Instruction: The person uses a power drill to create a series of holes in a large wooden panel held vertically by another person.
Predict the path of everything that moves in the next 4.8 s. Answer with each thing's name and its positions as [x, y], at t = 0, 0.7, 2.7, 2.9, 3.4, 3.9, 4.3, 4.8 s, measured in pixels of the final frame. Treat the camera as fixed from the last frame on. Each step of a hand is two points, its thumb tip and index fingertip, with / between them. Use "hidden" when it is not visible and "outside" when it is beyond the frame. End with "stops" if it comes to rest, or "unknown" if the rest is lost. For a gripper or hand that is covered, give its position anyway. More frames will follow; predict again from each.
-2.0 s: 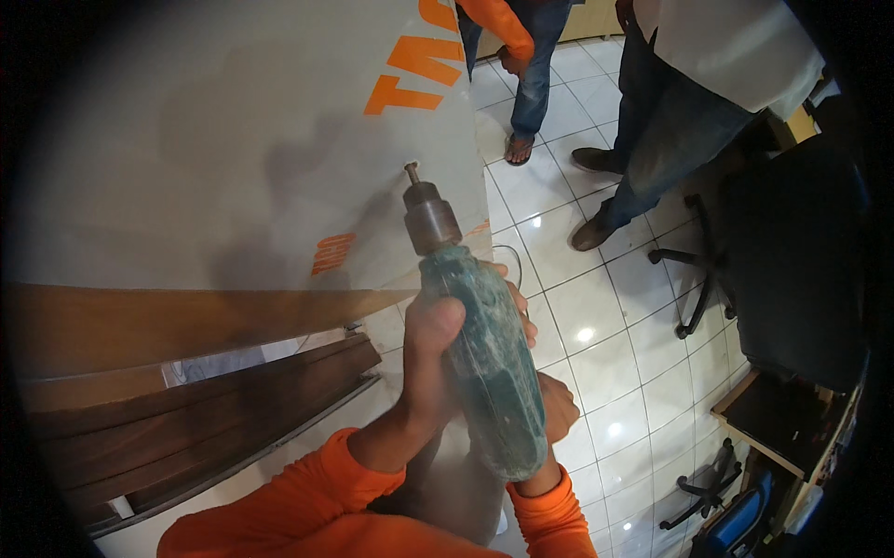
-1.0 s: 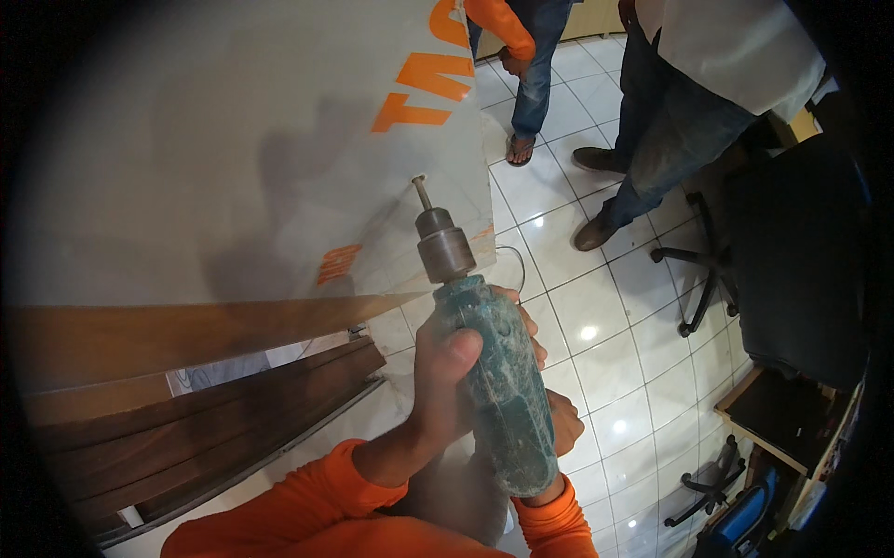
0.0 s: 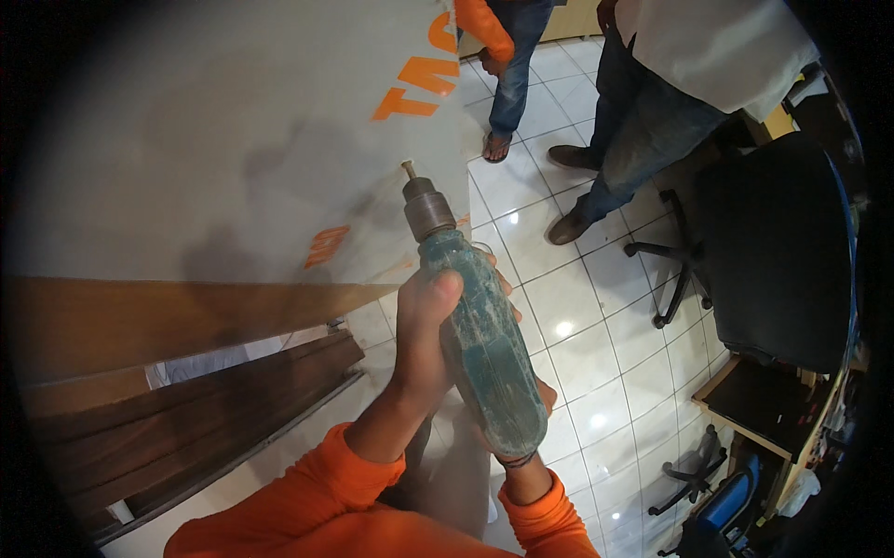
teal power drill: [476, 321] [476, 329] [465, 318] [465, 322] [468, 322] [460, 331] [467, 322] [470, 328]
left hand: [441, 274]/[487, 258] [442, 286]/[474, 267] [419, 268]/[485, 265] [417, 270]/[485, 268] [419, 265]/[479, 263] [409, 289]/[481, 274] [412, 259]/[476, 261] [423, 278]/[484, 266]
right hand: [468, 394]/[487, 372] [436, 418]/[454, 389] [449, 404]/[463, 383] [450, 405]/[462, 381] [444, 417]/[461, 390] [447, 407]/[457, 384] [444, 418]/[458, 390] [452, 408]/[463, 380]

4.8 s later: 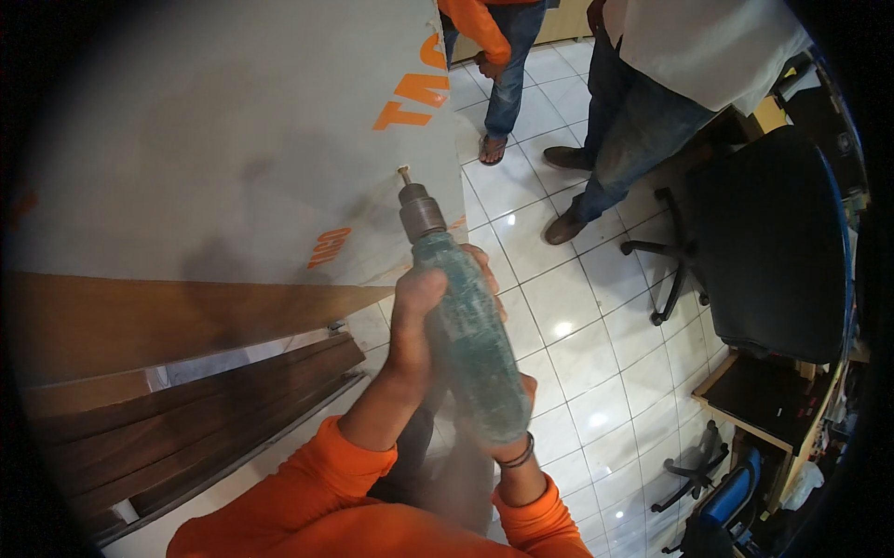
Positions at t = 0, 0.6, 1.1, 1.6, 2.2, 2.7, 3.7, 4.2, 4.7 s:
teal power drill: [465, 318] [443, 316] [460, 321] [461, 310] [457, 307] [463, 311] [453, 321] [448, 305] [465, 306]
left hand: [420, 268]/[477, 258] [396, 262]/[459, 258] [414, 271]/[475, 263] [417, 258]/[468, 250] [423, 267]/[469, 252] [420, 270]/[469, 252] [402, 264]/[465, 256] [405, 253]/[462, 240] [424, 247]/[476, 243]
right hand: [450, 398]/[461, 371] [421, 404]/[435, 372] [441, 400]/[460, 369] [439, 406]/[465, 369] [429, 396]/[446, 371] [443, 399]/[455, 367] [441, 410]/[459, 379] [441, 396]/[458, 368] [448, 392]/[471, 365]

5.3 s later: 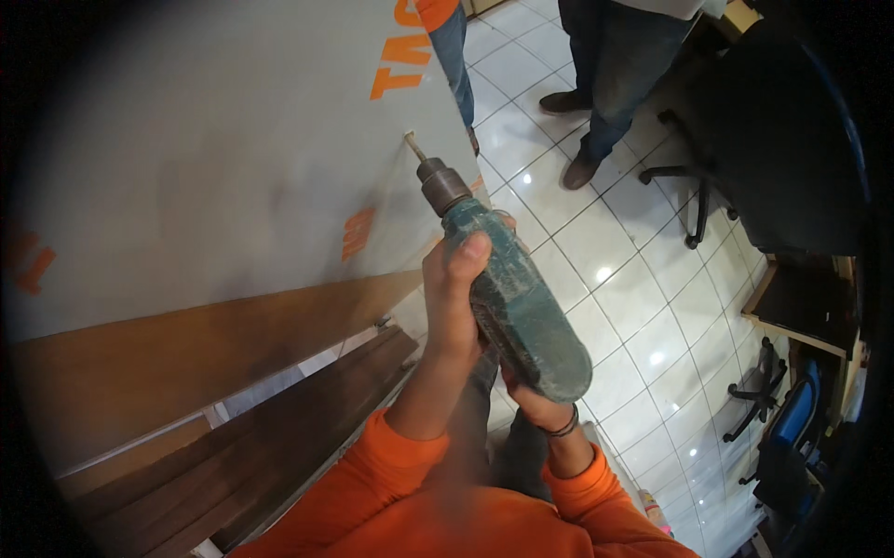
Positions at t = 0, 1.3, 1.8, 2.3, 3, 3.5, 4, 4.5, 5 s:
teal power drill: [507, 279] [560, 462] [560, 483] [646, 556] [685, 494] [708, 495] [538, 412] [491, 383] [489, 377]
left hand: [470, 242]/[502, 225] [491, 436]/[576, 421] [468, 432]/[601, 442] unknown
right hand: [495, 393]/[508, 353] [566, 513]/[580, 482] [561, 517]/[590, 479] [585, 489]/[628, 447] [629, 490]/[676, 429] [654, 504]/[695, 439] [596, 440]/[595, 402] [570, 376]/[578, 358] [567, 376]/[573, 360]

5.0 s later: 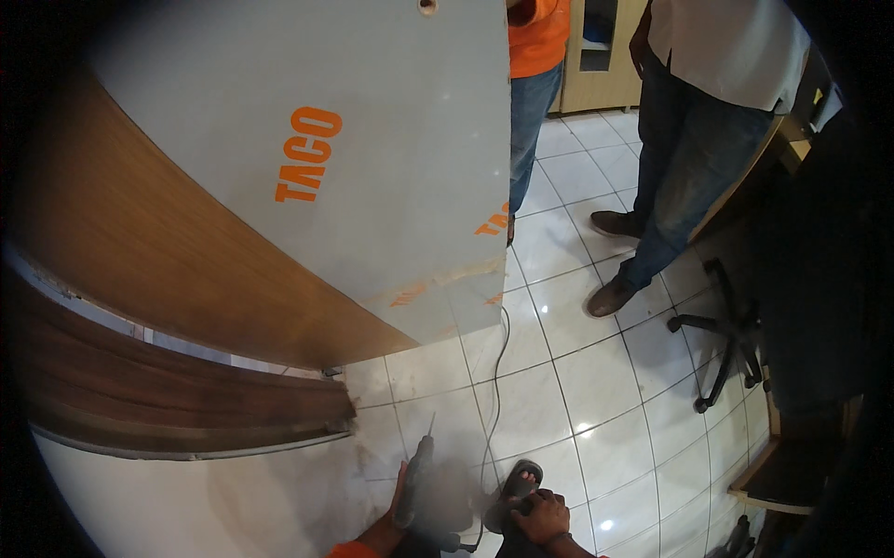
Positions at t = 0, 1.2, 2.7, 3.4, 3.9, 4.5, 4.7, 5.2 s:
teal power drill: [415, 481] [422, 544] [476, 484] [577, 324] [582, 283] [540, 249] [544, 246] [528, 265]
left hand: [400, 463]/[443, 476] [434, 499]/[467, 519] [413, 461]/[524, 454] [584, 340]/[586, 271] [551, 234]/[584, 232] [495, 182]/[538, 199] [475, 170]/[526, 189] [421, 121]/[494, 154]
right hand: [512, 517]/[527, 501] [495, 552]/[511, 538] outside/[520, 513] [571, 479]/[570, 427] [608, 457]/[563, 414] [542, 499]/[554, 393] [517, 498]/[533, 389] [484, 422]/[521, 373]

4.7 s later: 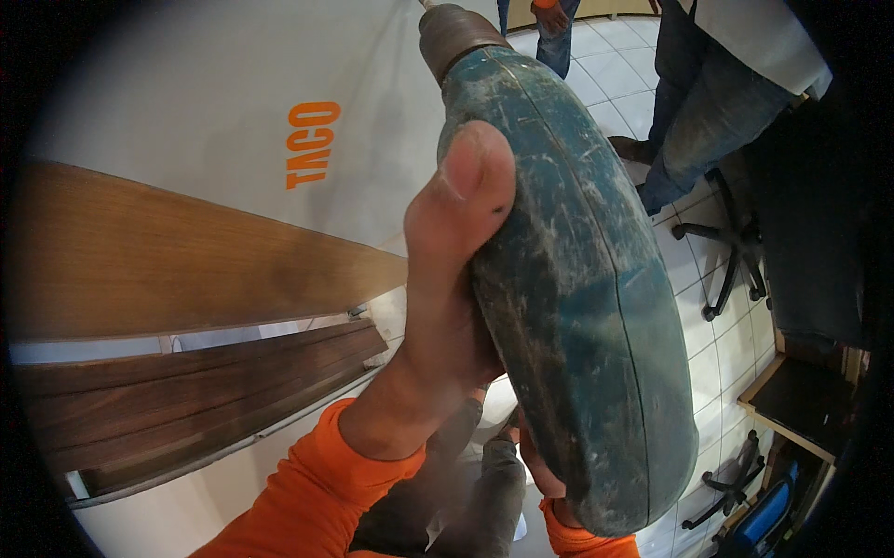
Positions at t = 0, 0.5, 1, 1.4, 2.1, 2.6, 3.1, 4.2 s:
teal power drill: [570, 251] [553, 251] [573, 259] [572, 248] [565, 248] [515, 251] [567, 229] [542, 238]
left hand: [514, 216]/[545, 173] [457, 173]/[513, 145] [441, 168]/[521, 150] [435, 129]/[531, 132] [450, 141]/[564, 180] [340, 110]/[497, 146] [458, 108]/[559, 143] [476, 131]/[540, 155]
right hand: [558, 449]/[563, 354] [523, 371]/[548, 325] [518, 398]/[535, 357] [522, 404]/[533, 366] [511, 390]/[527, 347] [453, 412]/[482, 354] [511, 377]/[522, 344] [480, 369]/[496, 352]

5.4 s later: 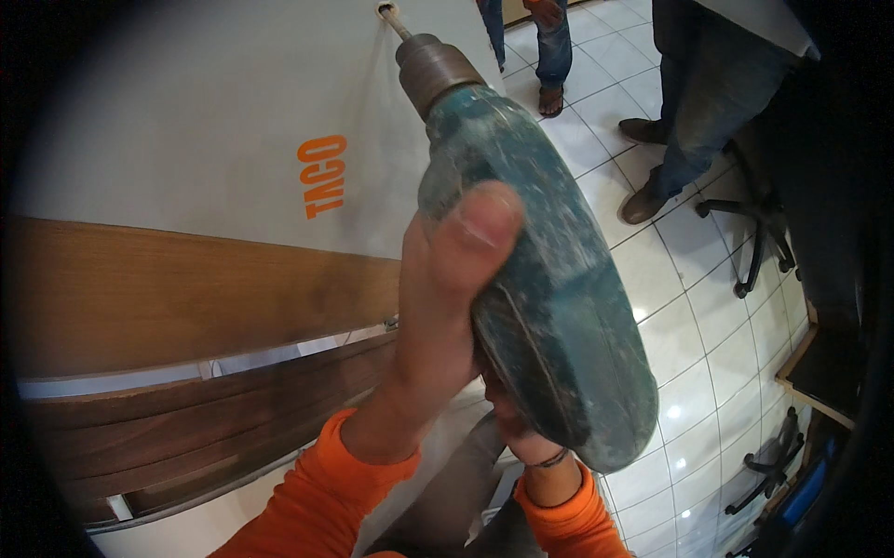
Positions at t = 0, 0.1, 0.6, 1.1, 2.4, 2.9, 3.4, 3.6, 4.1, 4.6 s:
teal power drill: [534, 248] [540, 250] [528, 252] [529, 256] [524, 261] [550, 262] [566, 272] [566, 259] [588, 262] [556, 245]
left hand: [488, 202]/[528, 194] [515, 220]/[538, 201] [510, 225]/[526, 219] [507, 228]/[529, 219] [452, 190]/[515, 206] [480, 166]/[553, 195] [450, 198]/[561, 194] [420, 166]/[546, 173] [528, 185]/[605, 199] [360, 188]/[534, 172]
right hand: [511, 382]/[512, 335] [520, 385]/[519, 336] [540, 387]/[527, 337] [536, 390]/[521, 343] [504, 403]/[519, 356] [538, 411]/[541, 366] [528, 406]/[552, 396] [519, 406]/[548, 385] [532, 440]/[577, 360] [536, 419]/[562, 352]

